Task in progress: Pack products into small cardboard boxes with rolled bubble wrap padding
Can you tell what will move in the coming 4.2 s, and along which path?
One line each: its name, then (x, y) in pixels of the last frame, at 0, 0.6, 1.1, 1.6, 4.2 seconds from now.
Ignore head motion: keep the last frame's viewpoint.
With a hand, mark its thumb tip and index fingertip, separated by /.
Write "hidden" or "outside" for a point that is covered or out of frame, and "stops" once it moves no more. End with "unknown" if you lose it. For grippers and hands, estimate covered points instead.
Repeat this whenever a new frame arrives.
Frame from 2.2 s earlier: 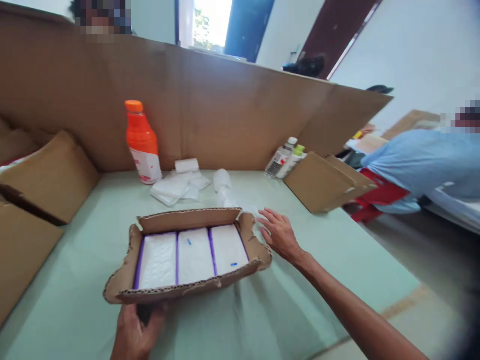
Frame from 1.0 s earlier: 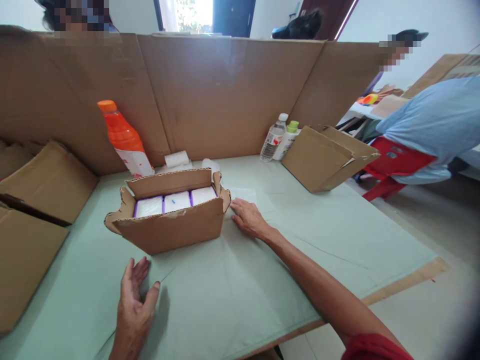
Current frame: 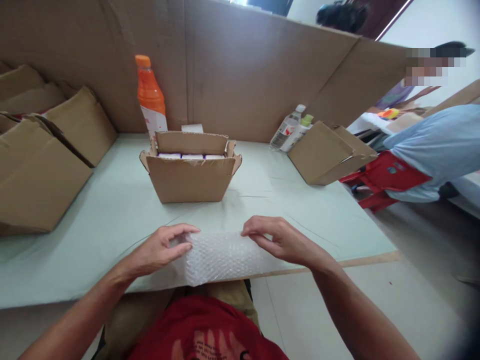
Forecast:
bubble wrap strip: (225, 256) (197, 231) (199, 231) (200, 229) (193, 149)
left hand: (191, 242)/(199, 234) (174, 238)/(182, 231) (155, 232)/(158, 223) (160, 236)/(152, 216) (152, 134)/(153, 134)
right hand: (252, 233)/(239, 239) (192, 247)/(182, 237) (243, 225)/(241, 217) (232, 227)/(234, 212) (242, 144)/(236, 148)

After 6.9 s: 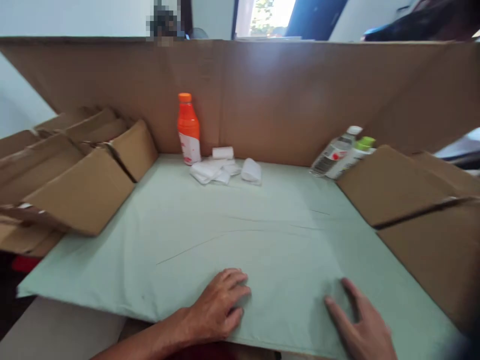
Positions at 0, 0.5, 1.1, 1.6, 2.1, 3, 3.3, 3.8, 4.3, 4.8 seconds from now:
cardboard box with white product carton: (79, 192) (57, 186) (147, 223) (190, 217) (196, 212) (206, 202) (196, 196) (199, 190) (202, 193) (203, 186)
bubble wrap strip: (251, 172) (251, 172) (251, 172) (251, 172) (253, 173) (281, 213) (281, 213) (281, 213) (281, 213) (274, 212)
left hand: (235, 315)/(252, 298) (72, 188)/(66, 167) (110, 250)/(108, 227) (169, 245)/(162, 235) unknown
right hand: (306, 293)/(313, 272) (188, 292)/(178, 273) (215, 267)/(223, 236) (226, 251)/(227, 240) (259, 197)/(251, 191) (242, 234)/(246, 207) (231, 242)/(235, 212) (235, 227)/(235, 212) (238, 225)/(236, 214) (274, 220)/(271, 208)

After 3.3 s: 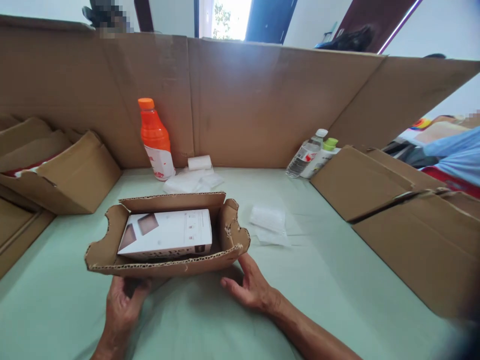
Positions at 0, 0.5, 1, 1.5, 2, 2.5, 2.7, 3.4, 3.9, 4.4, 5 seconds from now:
cardboard box with white product carton: (169, 238) (171, 224) (178, 227) (179, 218) stops
bubble wrap strip: (269, 223) (269, 223) (269, 223) (263, 225) (267, 233) outside outside outside (207, 316) (204, 314) (206, 313)
left hand: (147, 274)/(139, 262) (160, 262)/(149, 256) (155, 262)/(142, 243) (159, 269)/(143, 234) (147, 267)/(140, 243) outside/(197, 324) outside/(186, 330) outside outside outside/(173, 351) outside
right hand: (223, 280)/(222, 239) (224, 254)/(222, 235) (227, 251)/(223, 237) (265, 237)/(260, 223) (294, 235)/(283, 231) (256, 300)/(247, 281) (227, 279)/(224, 271) (226, 299)/(216, 297) (245, 354)/(225, 308) (229, 345)/(220, 321) outside/(224, 329)

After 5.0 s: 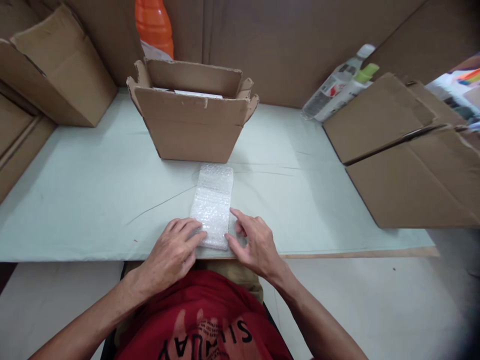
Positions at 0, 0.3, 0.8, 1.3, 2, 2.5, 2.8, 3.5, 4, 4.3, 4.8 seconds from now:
cardboard box with white product carton: (193, 115) (193, 115) (193, 115) (193, 115) (193, 115) (193, 115) (193, 115) (193, 115) (197, 107) (192, 102) (183, 97)
bubble wrap strip: (212, 206) (213, 206) (216, 206) (214, 210) (209, 210) (205, 220) (208, 227) (213, 213) (250, 80) (238, 98) (233, 109)
left hand: (190, 244)/(207, 236) (194, 238)/(206, 235) (200, 225)/(206, 216) (197, 225)/(202, 215) (196, 216)/(197, 204) (202, 229)/(197, 211) (206, 232)/(202, 218) (194, 210)/(192, 198) (164, 110)/(170, 73) (165, 121)/(176, 84) (167, 126)/(175, 96)
right hand: (228, 234)/(226, 212) (222, 240)/(216, 228) (221, 246)/(216, 234) (223, 240)/(219, 228) (217, 235)/(215, 219) (218, 230)/(213, 220) (217, 240)/(218, 214) (228, 214)/(226, 210) (267, 68)/(270, 78) (247, 85)/(248, 87) (233, 100)/(229, 100)

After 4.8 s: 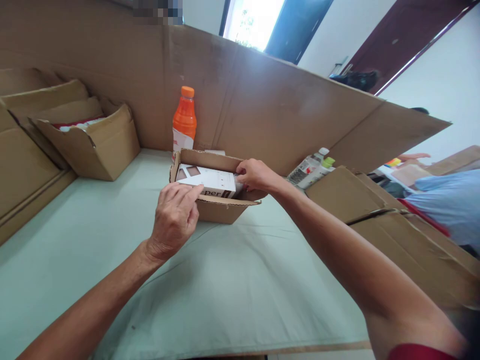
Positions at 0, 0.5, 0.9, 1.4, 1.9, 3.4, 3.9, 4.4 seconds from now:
cardboard box with white product carton: (214, 188) (213, 191) (271, 208) (327, 229) (342, 208) (334, 197) stops
bubble wrap strip: (239, 184) (240, 180) (294, 205) (342, 230) (345, 215) hidden hidden hidden
cardboard box with snack bags: (94, 143) (94, 143) (94, 143) hidden hidden (100, 140) (138, 163) (194, 250)
left hand: (193, 203)/(207, 186) (178, 200)/(171, 185) (225, 210)/(222, 198) (281, 217)/(276, 205) (311, 219)/(306, 200) (163, 153)/(170, 144) (114, 161)/(126, 141) (116, 288)/(86, 232)
right hand: (241, 179)/(237, 177) (239, 211)/(242, 195) (278, 232)/(283, 239) (327, 252)/(331, 247) (318, 239)/(335, 228) (250, 252)/(247, 234) (249, 249)/(246, 234) (250, 265)/(244, 248)

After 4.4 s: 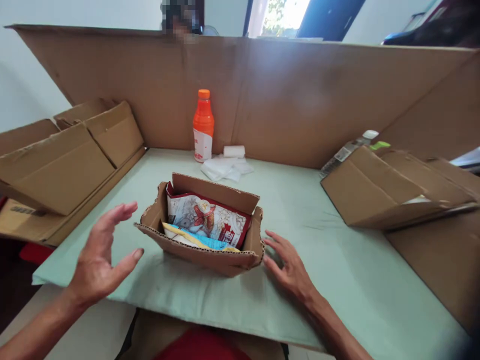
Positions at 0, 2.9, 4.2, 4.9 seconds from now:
cardboard box with snack bags: (204, 228) (203, 198) (225, 186) (225, 186)
bubble wrap strip: hidden (282, 205) (338, 229) (261, 280)
right hand: (264, 255)/(260, 239) (240, 234)/(243, 210) (374, 245)/(352, 246) (291, 273)/(280, 254)

